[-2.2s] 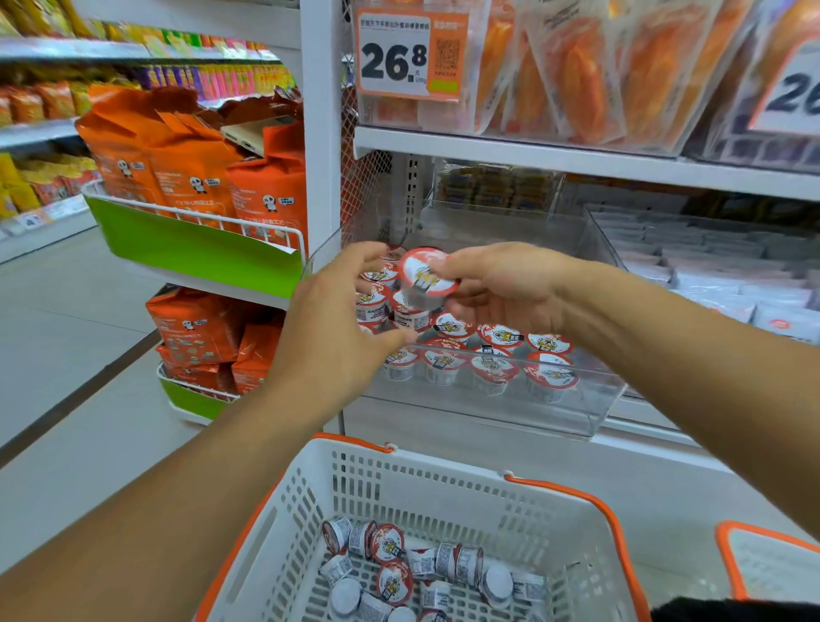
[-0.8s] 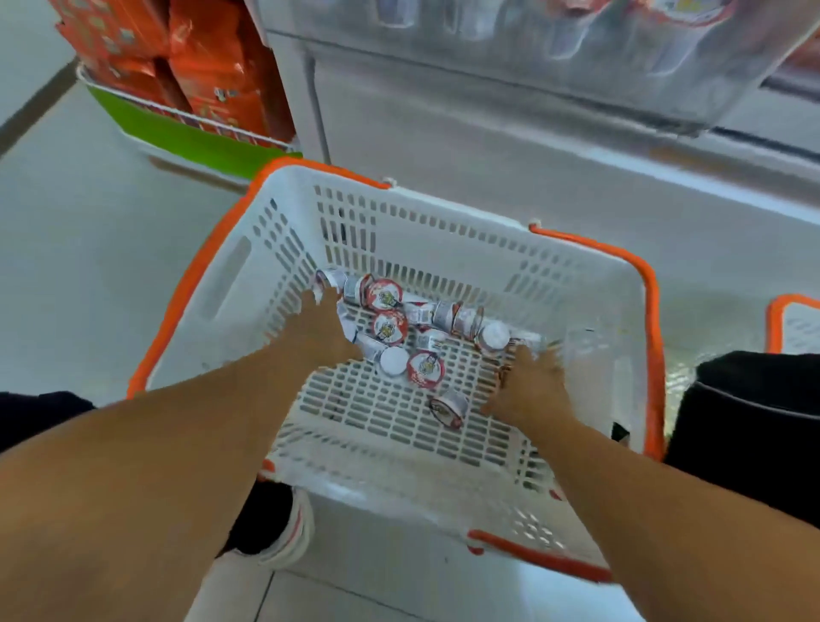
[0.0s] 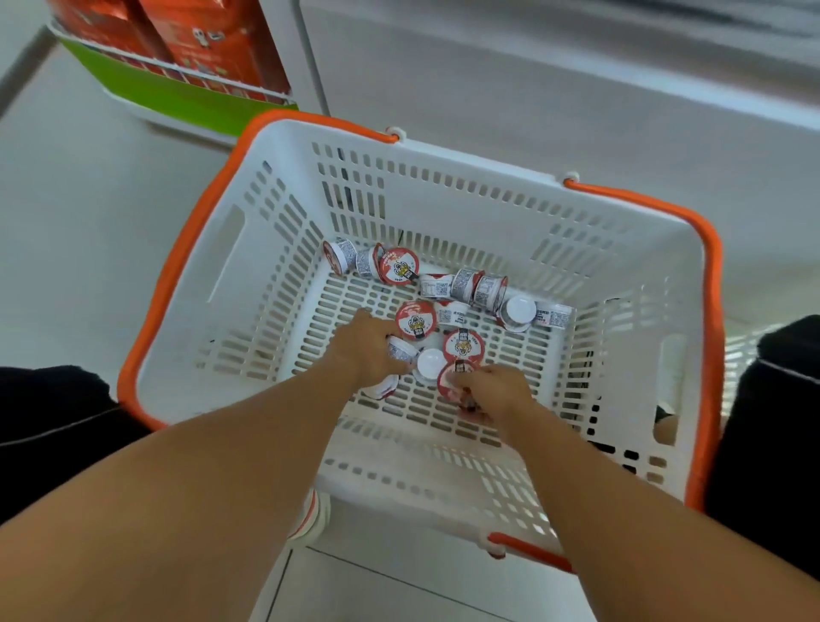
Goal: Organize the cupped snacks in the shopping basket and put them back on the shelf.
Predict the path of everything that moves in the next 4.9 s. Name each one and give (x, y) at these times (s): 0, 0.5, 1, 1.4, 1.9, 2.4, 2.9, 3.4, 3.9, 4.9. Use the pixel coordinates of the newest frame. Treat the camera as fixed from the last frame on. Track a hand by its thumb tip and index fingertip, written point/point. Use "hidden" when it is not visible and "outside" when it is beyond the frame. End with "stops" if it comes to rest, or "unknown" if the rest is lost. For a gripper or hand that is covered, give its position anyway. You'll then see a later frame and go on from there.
small white snack cup with red lid: (456, 381) (518, 264) hidden hidden hidden outside hidden hidden hidden hidden
small white snack cup with red lid: hidden (485, 319) hidden hidden hidden hidden hidden hidden outside outside
small white snack cup with red lid: (401, 351) (429, 308) (474, 79) hidden hidden hidden hidden hidden hidden hidden
left hand: (419, 370)/(409, 341) (422, 293)/(420, 299) unknown
right hand: (447, 379)/(460, 381) (497, 246)/(471, 277) unknown

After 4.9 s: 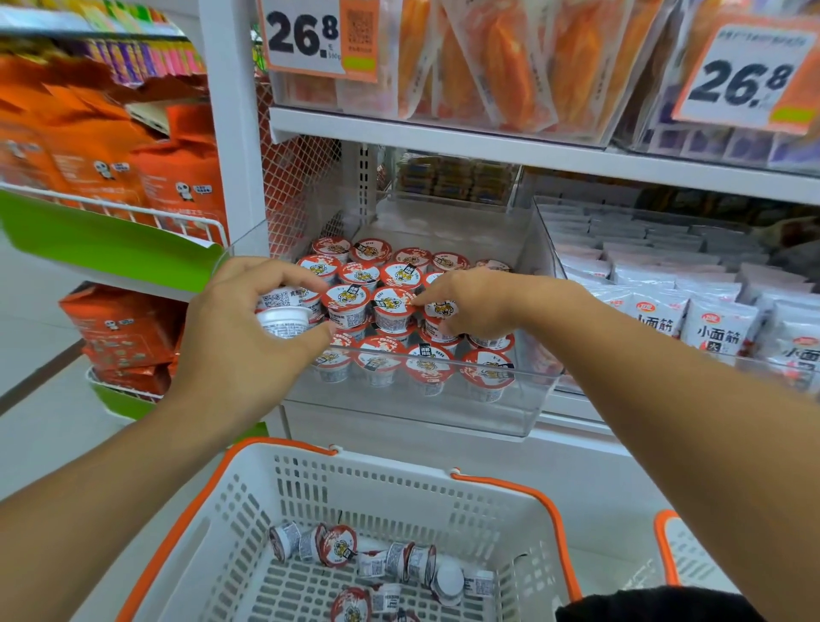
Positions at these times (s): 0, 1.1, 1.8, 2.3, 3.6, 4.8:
small white snack cup with red lid: (278, 299) (208, 298) (260, 264) (327, 318) (332, 337) (332, 337)
left hand: (335, 326)/(326, 286) (256, 303)/(211, 252) (295, 295)/(224, 220) (271, 299)/(267, 270) (319, 492)/(301, 479) outside
right hand: (439, 327)/(409, 294) (284, 299)/(304, 296) (269, 226)/(273, 262) (328, 303)/(346, 296) (339, 523)/(341, 542) outside/(403, 621)

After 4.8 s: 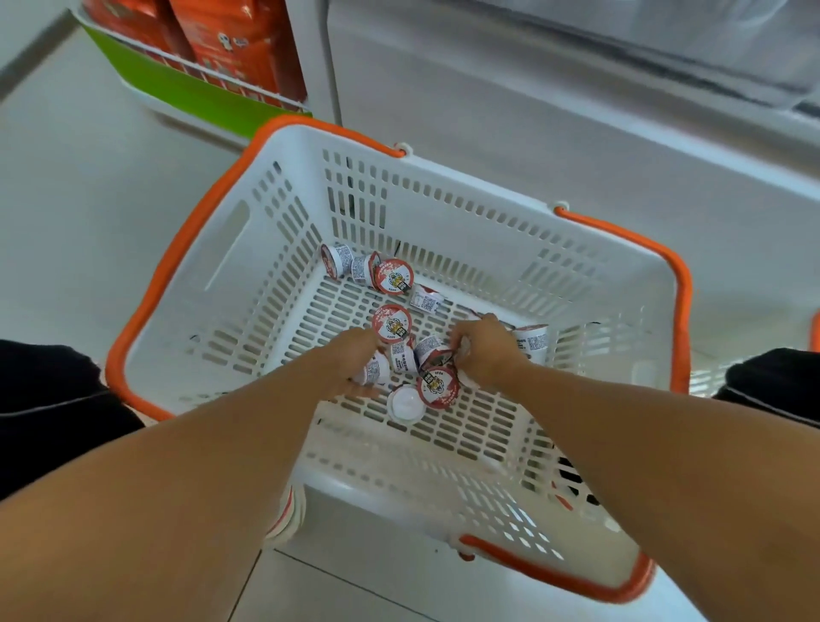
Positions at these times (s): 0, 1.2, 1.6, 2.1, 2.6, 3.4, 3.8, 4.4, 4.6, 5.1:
small white snack cup with red lid: (436, 353) (504, 323) outside outside outside outside outside outside outside outside
small white snack cup with red lid: (372, 369) (400, 336) hidden hidden outside outside outside outside outside outside
left hand: (382, 341)/(385, 350) (470, 289)/(447, 270) unknown
right hand: (464, 354)/(452, 349) (454, 280)/(451, 296) unknown

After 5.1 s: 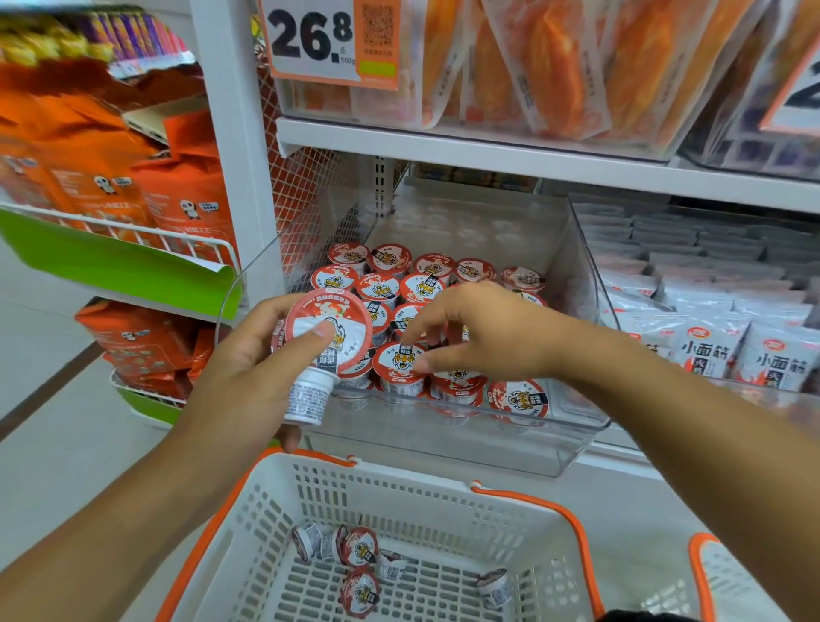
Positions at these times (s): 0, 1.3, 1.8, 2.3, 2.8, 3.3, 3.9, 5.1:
small white snack cup with red lid: (328, 330) (520, 339) (531, 387) (526, 385) (522, 393) stops
small white snack cup with red lid: (281, 335) (363, 341) (357, 346) (358, 344) (350, 329) (350, 247) (344, 239) (344, 239)
small white snack cup with red lid: (309, 396) (356, 390) (344, 395) (345, 389) (343, 355) (293, 343) (305, 304) (386, 258)
left hand: (328, 324)/(337, 300) (366, 332)/(381, 307) (362, 332)/(376, 311) (362, 329)/(376, 308) (381, 356)/(333, 295) (320, 348)/(279, 343) (311, 327)/(256, 273) (326, 394)/(303, 414)
right hand: (411, 365)/(402, 346) (500, 323)/(490, 316) (519, 365)/(507, 362) (511, 355)/(503, 355) (358, 325)/(367, 324) (363, 247)/(361, 260) (277, 258)/(279, 283) (376, 253)/(374, 256)

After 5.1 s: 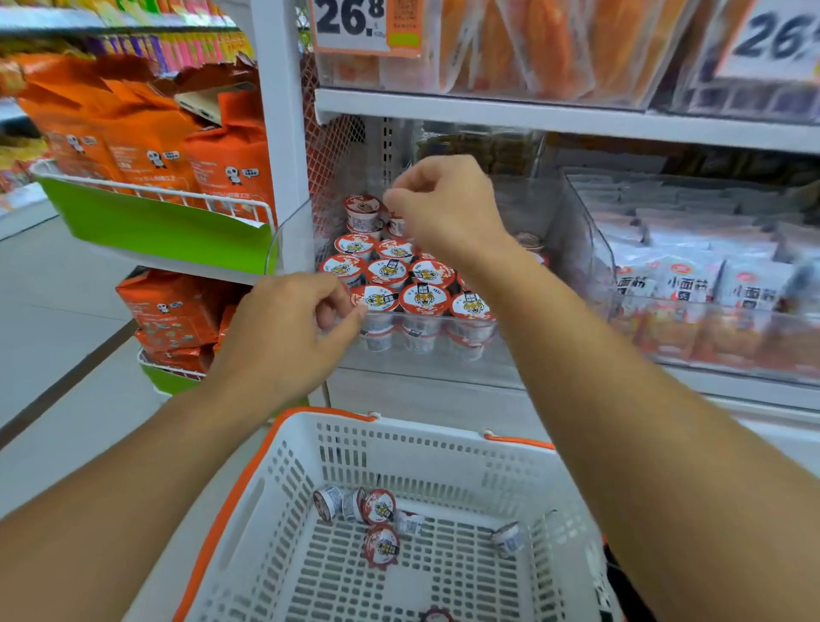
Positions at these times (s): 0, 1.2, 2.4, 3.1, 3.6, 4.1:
small white snack cup with red lid: hidden outside (445, 484) (460, 213) (439, 218) (435, 212)
small white snack cup with red lid: hidden hidden (382, 400) (376, 259) (403, 271) (395, 268)
small white snack cup with red lid: hidden hidden (332, 409) (328, 228) (355, 229) (351, 237)
small white snack cup with red lid: hidden hidden (333, 442) (325, 252) (352, 252) (350, 258)
left hand: (363, 310)/(346, 323) (389, 559)/(390, 521) (403, 482)/(366, 398) (389, 284)/(355, 226) (408, 283)/(381, 224) (408, 280)/(371, 231)
right hand: (402, 191)/(400, 196) outside/(387, 589) (387, 425)/(369, 454) (450, 224)/(451, 215) (434, 227)/(433, 198) (416, 207)/(434, 213)

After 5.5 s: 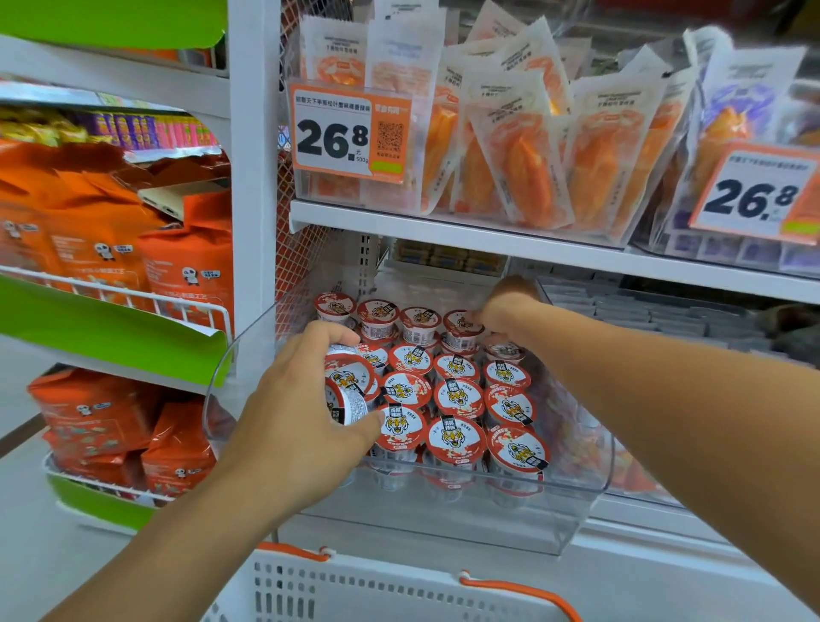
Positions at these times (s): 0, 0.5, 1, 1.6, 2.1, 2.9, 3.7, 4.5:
small white snack cup with red lid: (350, 372) (392, 368) (504, 338) (503, 337) (504, 336) (507, 336) (507, 336) hidden
small white snack cup with red lid: (345, 401) (377, 406) (386, 407) (384, 405) (300, 347) (313, 319) (315, 375) hidden
left hand: (388, 418)/(363, 343) (420, 432)/(382, 324) (442, 436)/(392, 380) (429, 448)/(394, 366) (321, 383)/(279, 325) (292, 420)/(284, 406) outside outside
right hand: (475, 322)/(486, 323) (386, 369)/(395, 386) (519, 326)/(518, 326) (517, 323)/(517, 325) (329, 333)/(322, 340) (312, 346)/(329, 332) outside outside

